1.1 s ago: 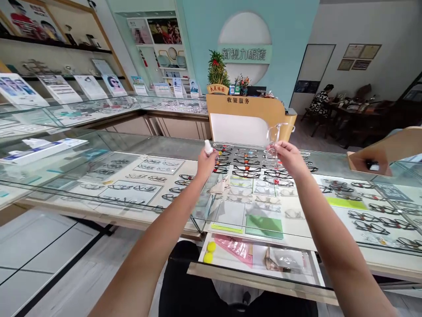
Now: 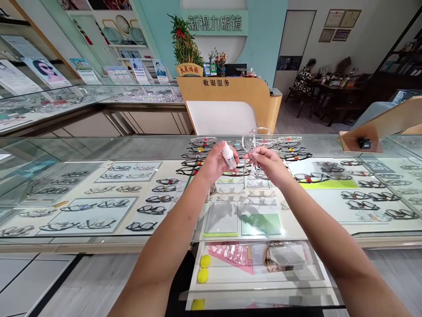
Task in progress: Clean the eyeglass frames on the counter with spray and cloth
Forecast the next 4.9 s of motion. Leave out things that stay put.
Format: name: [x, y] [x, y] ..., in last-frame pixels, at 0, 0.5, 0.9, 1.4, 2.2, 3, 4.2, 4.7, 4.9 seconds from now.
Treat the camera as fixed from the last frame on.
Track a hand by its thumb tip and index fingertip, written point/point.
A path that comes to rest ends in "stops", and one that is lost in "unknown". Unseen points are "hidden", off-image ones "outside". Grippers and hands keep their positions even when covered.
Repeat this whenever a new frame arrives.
clear-framed eyeglasses: [251, 151] [249, 155] [255, 149] [260, 147] [259, 149] [262, 147] [255, 148] stops
small spray bottle: [229, 156] [234, 157] [236, 159] [169, 140] [157, 162] stops
beige cleaning cloth: [212, 189] [212, 189] [212, 189] [212, 189] [212, 189] [206, 192] [244, 168] [248, 171] [248, 172]
left hand: [225, 136]/[233, 157] [238, 148]/[234, 161] [243, 154]/[236, 164] [176, 138]/[176, 138] [171, 143]/[158, 137] [216, 185]/[209, 184] [252, 156]/[245, 156] [257, 162]/[252, 166] [256, 163]/[251, 165]
right hand: [251, 153]/[253, 158] [248, 157]/[249, 162] [256, 150]/[257, 155] [261, 146]/[262, 151] [259, 148]/[261, 152] [263, 146]/[265, 151] [258, 149]/[257, 154] stops

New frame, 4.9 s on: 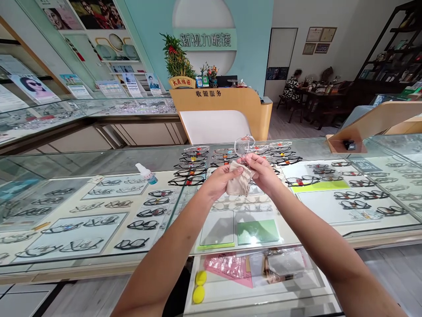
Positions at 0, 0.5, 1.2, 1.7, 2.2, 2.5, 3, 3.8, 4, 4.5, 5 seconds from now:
clear-framed eyeglasses: [243, 155] [243, 154] [242, 152] [245, 152] [245, 153] [246, 152] [245, 153] [236, 169] [237, 169] [237, 171] [239, 172]
beige cleaning cloth: [239, 179] [245, 178] [240, 178] [243, 178] [240, 178] [240, 178] [237, 179] [223, 170] [225, 169] [225, 170] [225, 173]
left hand: [246, 170]/[242, 172] [254, 175]/[249, 174] [248, 166]/[243, 165] [245, 166]/[241, 176] [249, 168]/[243, 169] [244, 167]/[242, 174] [238, 160]/[242, 167] [223, 153]/[225, 162] [233, 163]/[231, 160] [230, 160]/[230, 162] [223, 153]/[226, 162]
right hand: [246, 157]/[246, 162] [247, 156]/[247, 161] [244, 158]/[244, 162] [248, 156]/[248, 163] [245, 159]/[245, 163] [248, 157]/[247, 162] [245, 159]/[243, 162] [237, 173]/[240, 177] [239, 169]/[241, 175] [237, 172]/[236, 176] [236, 173]/[236, 179]

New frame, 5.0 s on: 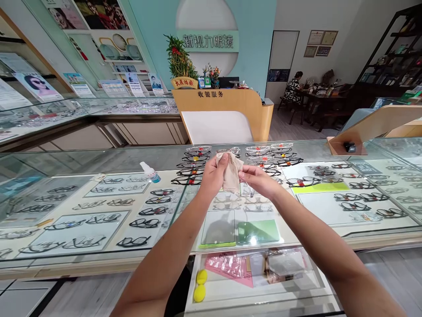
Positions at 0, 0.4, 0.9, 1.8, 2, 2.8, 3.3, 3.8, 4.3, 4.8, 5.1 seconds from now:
clear-framed eyeglasses: [242, 172] [241, 157] [236, 167] [256, 152] [261, 148] [243, 164] [247, 138] [239, 81] [240, 79] [242, 85] [240, 86]
beige cleaning cloth: [230, 172] [229, 164] [224, 161] [228, 174] [210, 162] [222, 169] [213, 148] [179, 112] [179, 107] [181, 108] [183, 105]
left hand: [227, 153]/[230, 161] [221, 146]/[232, 149] [209, 146]/[223, 139] [224, 150]/[230, 152] [227, 155]/[216, 168] [238, 167]/[228, 149] [247, 152]/[223, 116] [236, 99]/[174, 59] [230, 102]/[192, 69] [227, 105]/[194, 70] [231, 105]/[199, 70]
right hand: [239, 172]/[239, 178] [235, 171]/[236, 172] [232, 179]/[233, 180] [254, 161]/[251, 159] [260, 154]/[255, 153] [249, 164]/[246, 173] [258, 140]/[255, 140] [266, 116]/[301, 48] [267, 106]/[285, 59] [265, 109]/[283, 71] [265, 110]/[281, 75]

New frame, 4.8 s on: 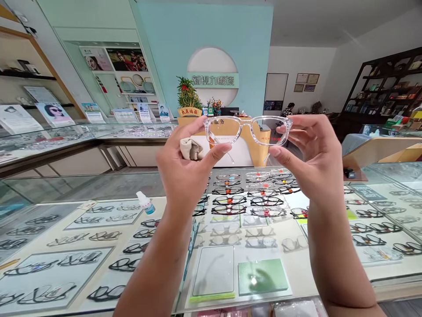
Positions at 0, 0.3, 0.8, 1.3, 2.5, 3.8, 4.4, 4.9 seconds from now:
clear-framed eyeglasses: [247, 130] [246, 131] [240, 130] [243, 130] [239, 135] [243, 131] [238, 126] [240, 131]
beige cleaning cloth: [191, 150] [193, 148] [194, 148] [199, 151] [200, 151] [209, 147] [202, 150] [206, 156]
left hand: [233, 146]/[205, 117] [237, 148]/[209, 118] [235, 141]/[209, 119] [239, 144]/[210, 121] [239, 145]/[210, 118] [234, 145]/[220, 121] [232, 144]/[201, 115] [239, 150]/[201, 115]
right hand: [269, 150]/[283, 120] [269, 151]/[281, 122] [266, 147]/[269, 120] [264, 147]/[272, 121] [256, 152]/[258, 140] [252, 150]/[277, 108] [258, 146]/[276, 105] [282, 136]/[274, 113]

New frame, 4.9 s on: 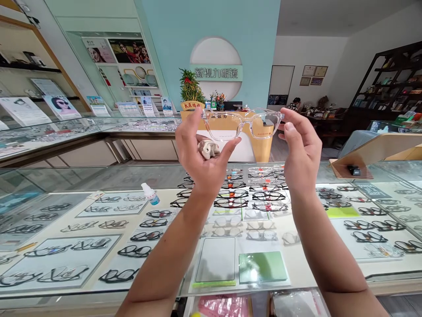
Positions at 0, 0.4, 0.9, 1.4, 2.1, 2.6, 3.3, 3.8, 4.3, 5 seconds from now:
clear-framed eyeglasses: [243, 124] [248, 126] [252, 129] [253, 129] [250, 128] [251, 127] [253, 128] [284, 158] [299, 180] [300, 196]
beige cleaning cloth: [208, 149] [210, 148] [212, 148] [213, 148] [208, 145] [219, 155] [240, 176] [234, 153] [237, 156] [238, 157]
left hand: [241, 144]/[203, 106] [242, 143]/[205, 111] [243, 145]/[208, 110] [244, 145]/[209, 112] [243, 138]/[212, 113] [233, 127]/[223, 122] [251, 130]/[264, 154] [255, 148]/[241, 161] [258, 151]/[245, 166] [262, 156]/[244, 167]
right hand: [287, 129]/[279, 106] [295, 125]/[280, 115] [300, 122]/[288, 116] [301, 125]/[286, 111] [297, 122]/[282, 123] [299, 126]/[277, 121] [260, 147]/[253, 142] [290, 174]/[293, 169] [302, 190]/[302, 188] [305, 197]/[303, 197]

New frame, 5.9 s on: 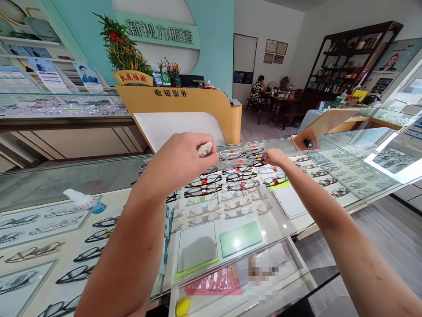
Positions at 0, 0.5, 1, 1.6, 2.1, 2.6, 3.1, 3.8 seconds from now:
beige cleaning cloth: [205, 149] [203, 148] [195, 142] [195, 168] [195, 169] [196, 170] [187, 168] [189, 170]
black-framed eyeglasses: [260, 163] [259, 145] [222, 152] [213, 163] [212, 166] [216, 167] [219, 168] [224, 155]
left hand: [214, 158]/[209, 163] [215, 156]/[206, 164] [207, 144]/[205, 159] [213, 165]/[209, 162] [216, 167]/[207, 166] [216, 168]/[211, 166] [195, 161]/[197, 162] [198, 161]/[194, 158]
right hand: [266, 161]/[262, 160] [265, 148]/[262, 146] [228, 157]/[221, 152] [221, 167]/[211, 166] [218, 165]/[219, 166] [220, 167]/[221, 167] [222, 167]/[223, 168] [229, 156]/[231, 160]

